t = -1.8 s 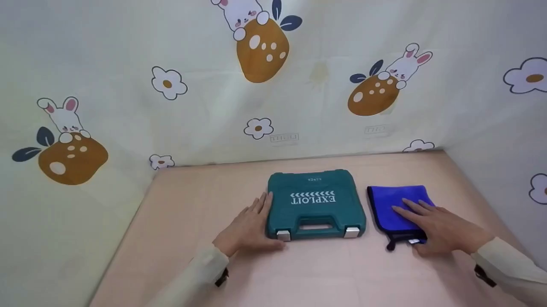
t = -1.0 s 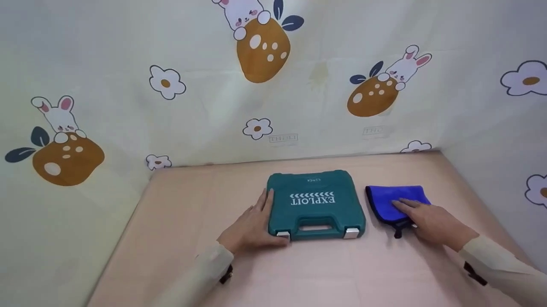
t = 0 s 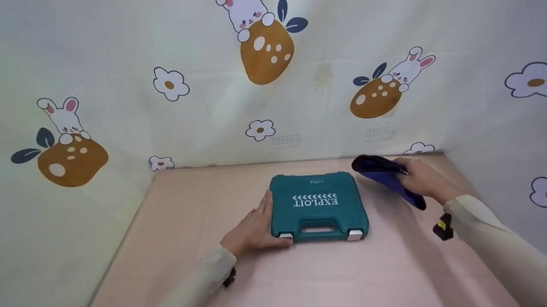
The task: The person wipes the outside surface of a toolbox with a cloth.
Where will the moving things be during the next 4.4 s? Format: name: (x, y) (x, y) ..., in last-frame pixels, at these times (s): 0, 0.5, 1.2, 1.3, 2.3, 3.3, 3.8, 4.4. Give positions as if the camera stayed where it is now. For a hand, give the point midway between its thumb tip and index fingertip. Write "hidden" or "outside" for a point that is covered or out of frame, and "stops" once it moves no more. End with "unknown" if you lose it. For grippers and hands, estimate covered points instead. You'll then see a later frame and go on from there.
blue cloth with black trim: (386, 175) (348, 156) (312, 169) (307, 168) (285, 173) stops
right hand: (390, 172) (352, 158) (313, 168) (308, 169) (285, 173) (280, 177) (280, 177) (285, 176)

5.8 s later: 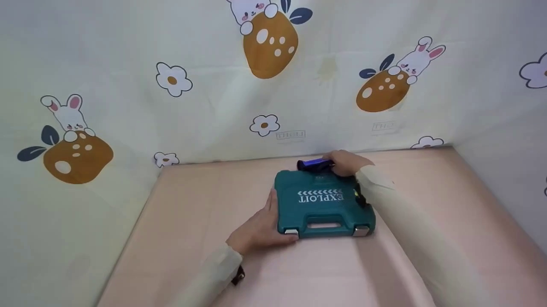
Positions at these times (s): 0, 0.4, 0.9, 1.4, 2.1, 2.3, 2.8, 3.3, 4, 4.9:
blue cloth with black trim: (322, 166) (334, 165) (345, 165) (351, 165) (356, 169) (358, 171) (367, 185) (371, 196) (372, 199) (375, 203)
right hand: (323, 171) (337, 170) (347, 170) (351, 172) (357, 176) (359, 180) (365, 195) (368, 205) (370, 208) (372, 212)

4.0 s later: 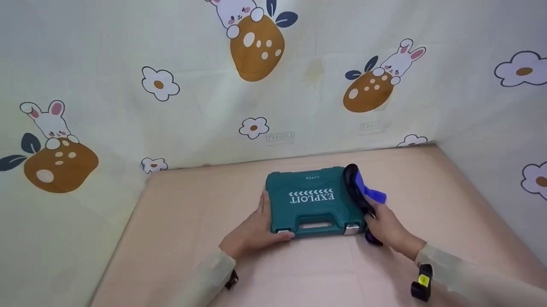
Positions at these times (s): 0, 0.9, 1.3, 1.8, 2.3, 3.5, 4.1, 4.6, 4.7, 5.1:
blue cloth with black trim: (362, 197) (364, 201) (362, 197) (352, 180) (340, 172) (287, 179) (288, 179) (290, 178) stops
right hand: (360, 206) (362, 210) (362, 202) (354, 187) (336, 177) (282, 194) (286, 193) (289, 192) stops

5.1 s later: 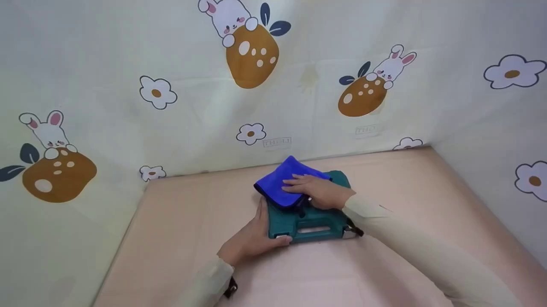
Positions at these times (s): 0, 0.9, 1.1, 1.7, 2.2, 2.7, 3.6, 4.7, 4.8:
blue cloth with black trim: (291, 182) (291, 182) (291, 182) (292, 182) (295, 182) (299, 180) (315, 178) (323, 176) (323, 176)
right hand: (291, 196) (292, 196) (292, 196) (292, 196) (297, 195) (302, 194) (316, 191) (326, 190) (327, 190)

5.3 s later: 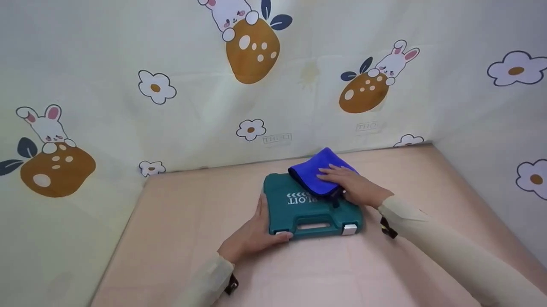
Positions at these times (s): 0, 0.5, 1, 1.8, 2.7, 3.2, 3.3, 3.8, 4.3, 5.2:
blue cloth with black trim: (324, 173) (325, 174) (328, 176) (331, 180) (337, 188) (340, 194) (340, 196) (339, 206) (334, 212) (316, 209)
right hand: (327, 187) (327, 188) (328, 190) (331, 193) (332, 202) (331, 210) (330, 211) (326, 222) (322, 232) (303, 226)

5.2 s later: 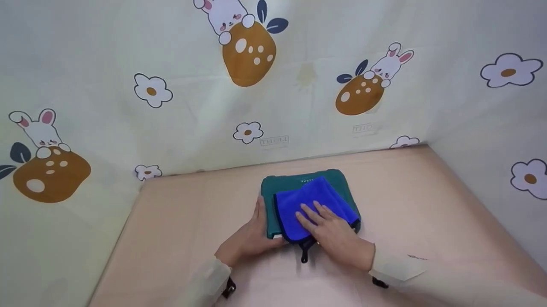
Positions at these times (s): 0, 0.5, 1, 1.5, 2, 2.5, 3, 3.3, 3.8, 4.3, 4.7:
blue cloth with black trim: (314, 211) (303, 204) (295, 201) (294, 203) (293, 209) (291, 219) (291, 223) (292, 223) (290, 229) (285, 245) (287, 246)
left hand: (272, 219) (271, 218) (271, 217) (271, 218) (280, 222) (282, 225) (281, 225) (268, 216) (264, 204) stops
right hand: (301, 229) (291, 218) (284, 216) (283, 219) (280, 226) (281, 239) (283, 243) (284, 244) (283, 251) (282, 263) (285, 264)

